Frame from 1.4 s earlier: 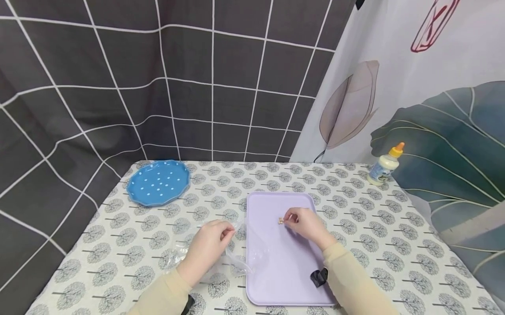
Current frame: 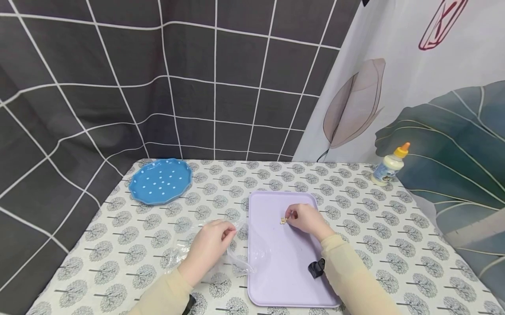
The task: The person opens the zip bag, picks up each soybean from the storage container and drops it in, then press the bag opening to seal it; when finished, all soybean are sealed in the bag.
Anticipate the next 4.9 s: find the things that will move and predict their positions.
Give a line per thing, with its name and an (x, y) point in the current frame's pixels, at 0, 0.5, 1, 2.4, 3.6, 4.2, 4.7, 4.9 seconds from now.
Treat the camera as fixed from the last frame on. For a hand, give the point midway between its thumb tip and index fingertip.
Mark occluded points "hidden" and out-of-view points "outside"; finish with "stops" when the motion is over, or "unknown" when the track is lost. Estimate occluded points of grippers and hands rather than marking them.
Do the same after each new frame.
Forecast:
soybean: hidden (285, 220) (278, 228) (269, 236) hidden hidden hidden hidden
right hand: (291, 221) (290, 222) (281, 231) (272, 239) (288, 224) stops

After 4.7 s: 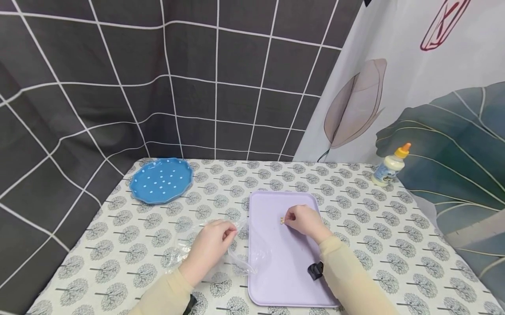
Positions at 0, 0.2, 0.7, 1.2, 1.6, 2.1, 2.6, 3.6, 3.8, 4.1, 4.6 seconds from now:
soybean: hidden hidden hidden hidden (289, 224) (275, 228) (264, 238) hidden hidden hidden hidden
right hand: (289, 223) (290, 224) (293, 225) (293, 225) (292, 226) (278, 233) (268, 242) (284, 225) stops

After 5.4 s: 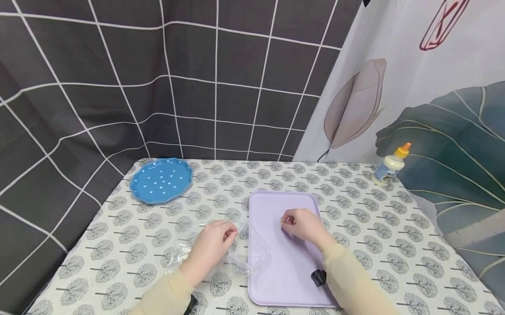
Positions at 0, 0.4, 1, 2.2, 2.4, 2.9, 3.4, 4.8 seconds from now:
soybean: (282, 225) (272, 236) (262, 238) hidden hidden hidden hidden hidden
soybean: hidden hidden hidden hidden hidden hidden (282, 218) (271, 229)
right hand: (285, 227) (275, 239) (266, 242) (286, 221) (286, 218) (285, 218) (287, 220) (274, 233)

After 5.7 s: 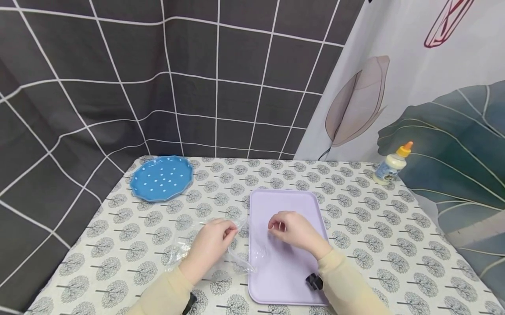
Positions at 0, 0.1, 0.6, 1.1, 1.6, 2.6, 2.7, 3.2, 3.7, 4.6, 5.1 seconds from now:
soybean: hidden hidden hidden hidden (281, 219) (274, 228) (270, 231) (261, 237) hidden hidden hidden
right hand: (273, 232) (275, 231) (286, 222) (286, 220) (285, 220) (277, 231) (273, 234) (265, 241) (277, 230) (286, 224) (285, 226)

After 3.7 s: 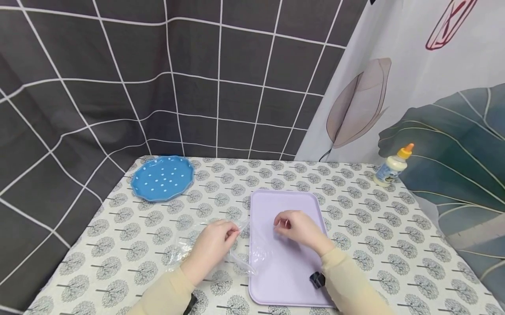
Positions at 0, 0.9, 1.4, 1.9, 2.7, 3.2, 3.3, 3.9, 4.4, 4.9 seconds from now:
clear plastic zip bag: (223, 250) (224, 250) (224, 250) (223, 250) (223, 250) (224, 245) (224, 245) (227, 241) (230, 244) (238, 255)
soybean: hidden (283, 223) (282, 224) (278, 230) (259, 243) hidden hidden hidden hidden hidden
left hand: (240, 234) (241, 234) (241, 234) (240, 234) (240, 232) (236, 223) (236, 221) (229, 211) (229, 218) (230, 220)
right hand: (277, 231) (286, 225) (286, 226) (282, 231) (263, 246) (264, 271) (265, 271) (263, 265) (267, 241) (282, 234)

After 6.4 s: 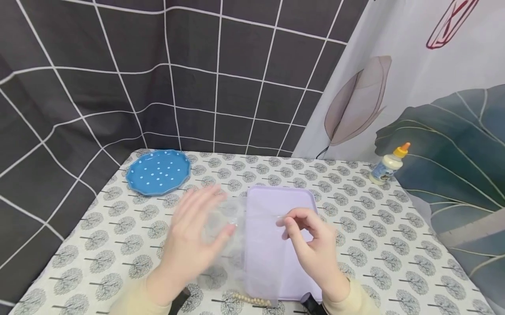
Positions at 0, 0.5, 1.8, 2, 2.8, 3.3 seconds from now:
clear plastic zip bag: (249, 254) (253, 264) (252, 274) (252, 277) (259, 294) (259, 289)
left hand: (232, 208) (267, 235) (266, 240) (265, 245) (257, 273) (238, 266)
right hand: (289, 220) (274, 237) (272, 241) (270, 247) (289, 283) (299, 282)

